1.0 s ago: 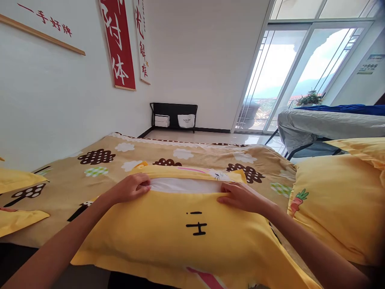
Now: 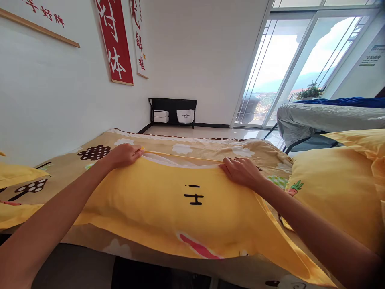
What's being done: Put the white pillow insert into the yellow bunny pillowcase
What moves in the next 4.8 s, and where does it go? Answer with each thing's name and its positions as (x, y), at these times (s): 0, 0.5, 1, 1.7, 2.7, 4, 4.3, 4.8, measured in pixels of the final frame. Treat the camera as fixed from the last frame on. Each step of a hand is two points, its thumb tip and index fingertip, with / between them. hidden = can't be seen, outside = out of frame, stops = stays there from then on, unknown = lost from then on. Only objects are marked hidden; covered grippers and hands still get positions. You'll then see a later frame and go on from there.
yellow bunny pillowcase: (183, 202) (185, 184) (189, 192) (190, 182) (187, 204) (174, 197) (171, 199) (170, 201)
white pillow insert: (180, 163) (182, 152) (186, 156) (186, 148) (183, 176) (175, 173) (168, 174) (166, 181)
left hand: (144, 152)/(138, 156) (139, 140)/(136, 146) (145, 139)/(141, 146) (149, 134)/(147, 140) (147, 163)/(144, 172) (140, 163)/(140, 164) (193, 186)/(203, 187) (205, 204)/(200, 199)
right hand: (221, 163)/(227, 166) (225, 150)/(227, 156) (230, 151)/(231, 156) (230, 142)/(231, 147) (222, 174)/(223, 178) (210, 182)/(204, 179) (209, 196)/(209, 197) (216, 172)/(213, 167)

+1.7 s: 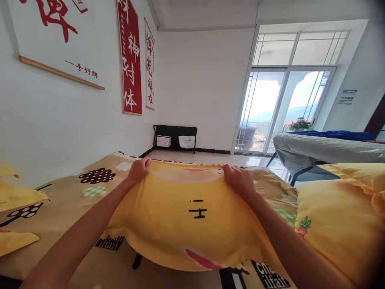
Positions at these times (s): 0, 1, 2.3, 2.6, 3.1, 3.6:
yellow bunny pillowcase: (186, 212) (182, 238) (170, 229) (166, 231) (165, 234) (166, 230)
white pillow insert: (183, 175) (180, 204) (172, 200) (164, 201) (163, 209) (163, 205)
left hand: (150, 160)/(148, 166) (146, 188)/(141, 198) (139, 188)/(138, 189) (189, 216)/(199, 218) (202, 239)/(198, 233) (211, 203)/(218, 200)
right hand: (225, 171)/(227, 175) (220, 204)/(221, 209) (207, 213)/(202, 209) (206, 229)/(206, 231) (214, 202)/(211, 196) (227, 191)/(223, 191)

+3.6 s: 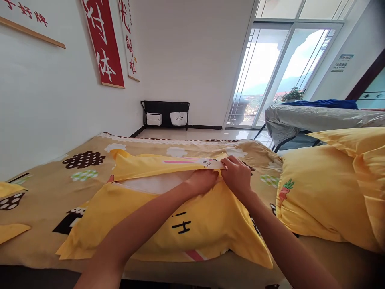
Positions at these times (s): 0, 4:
yellow bunny pillowcase: (165, 207) (145, 208)
white pillow insert: (159, 185) (142, 197)
left hand: (209, 179)/(215, 174) (204, 169)/(208, 165)
right hand: (226, 166)/(221, 166) (203, 150)/(200, 151)

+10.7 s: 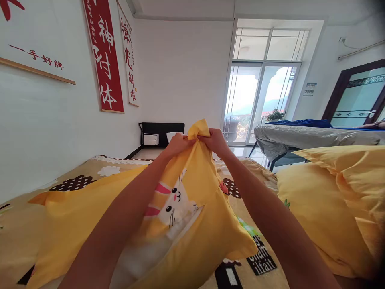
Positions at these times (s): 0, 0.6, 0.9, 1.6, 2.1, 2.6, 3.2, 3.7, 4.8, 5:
yellow bunny pillowcase: (156, 225) (163, 233) (153, 233) (158, 230) (159, 234) (162, 236) (155, 235) (158, 235) (162, 231) (163, 229)
white pillow insert: (150, 250) (150, 267) (144, 259) (145, 270) (156, 287) (149, 288) (137, 278) (144, 271) (155, 241) (155, 230)
left hand: (197, 140)/(193, 144) (207, 130)/(199, 134) (190, 126)/(189, 129) (199, 120)/(193, 127) (209, 116)/(199, 125) (199, 123)/(196, 125) (195, 121)/(190, 127) (196, 122)/(191, 128) (197, 133)/(190, 139) (190, 134)/(186, 139)
right hand: (195, 137)/(199, 138) (205, 150)/(203, 150) (203, 182)/(201, 175) (210, 156)/(204, 163) (208, 150)/(201, 150) (204, 154)/(203, 155) (206, 165)/(205, 167) (206, 168)/(206, 171) (217, 197)/(215, 200) (218, 184)/(221, 189)

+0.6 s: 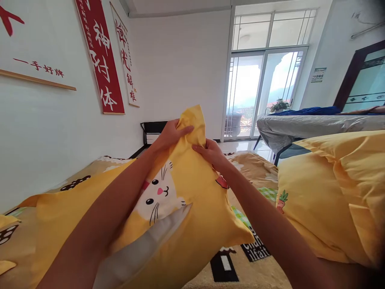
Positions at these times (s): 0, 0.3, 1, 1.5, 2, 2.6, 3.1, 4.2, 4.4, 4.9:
white pillow insert: (141, 249) (138, 243) (136, 251) (143, 263) (139, 266) (130, 258) (136, 253) (149, 229) (151, 221) (146, 203)
left hand: (193, 125)/(188, 129) (180, 123)/(179, 126) (187, 116)/(182, 124) (193, 112)/(185, 121) (187, 119)/(183, 122) (183, 118)/(179, 124) (185, 119)/(180, 125) (189, 129)/(182, 135) (183, 130)/(179, 136) (169, 216)/(175, 203)
right hand: (191, 145)/(193, 144) (192, 175)/(192, 169) (197, 150)/(194, 157) (192, 145)/(189, 145) (190, 148)/(192, 149) (194, 158)/(195, 161) (196, 162)/(198, 165) (207, 189)/(208, 192) (211, 177)/(214, 182) (212, 197)/(214, 202)

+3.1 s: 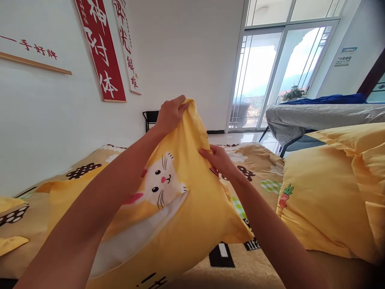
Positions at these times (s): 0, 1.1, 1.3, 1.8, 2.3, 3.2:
yellow bunny pillowcase: (147, 213) (154, 210) (157, 208) (156, 215) (156, 218) (149, 215)
white pillow insert: (132, 241) (146, 218) (149, 209) (146, 191) (143, 191) (164, 202)
left hand: (186, 104)/(180, 110) (191, 116)/(183, 123) (184, 118)/(180, 124) (168, 205)/(174, 193) (165, 193)/(168, 189) (171, 233)/(171, 249)
right hand: (197, 152)/(199, 155) (208, 180)/(208, 183) (213, 168)/(216, 173) (212, 188)/(215, 192) (231, 210)/(229, 211) (196, 250)/(208, 245)

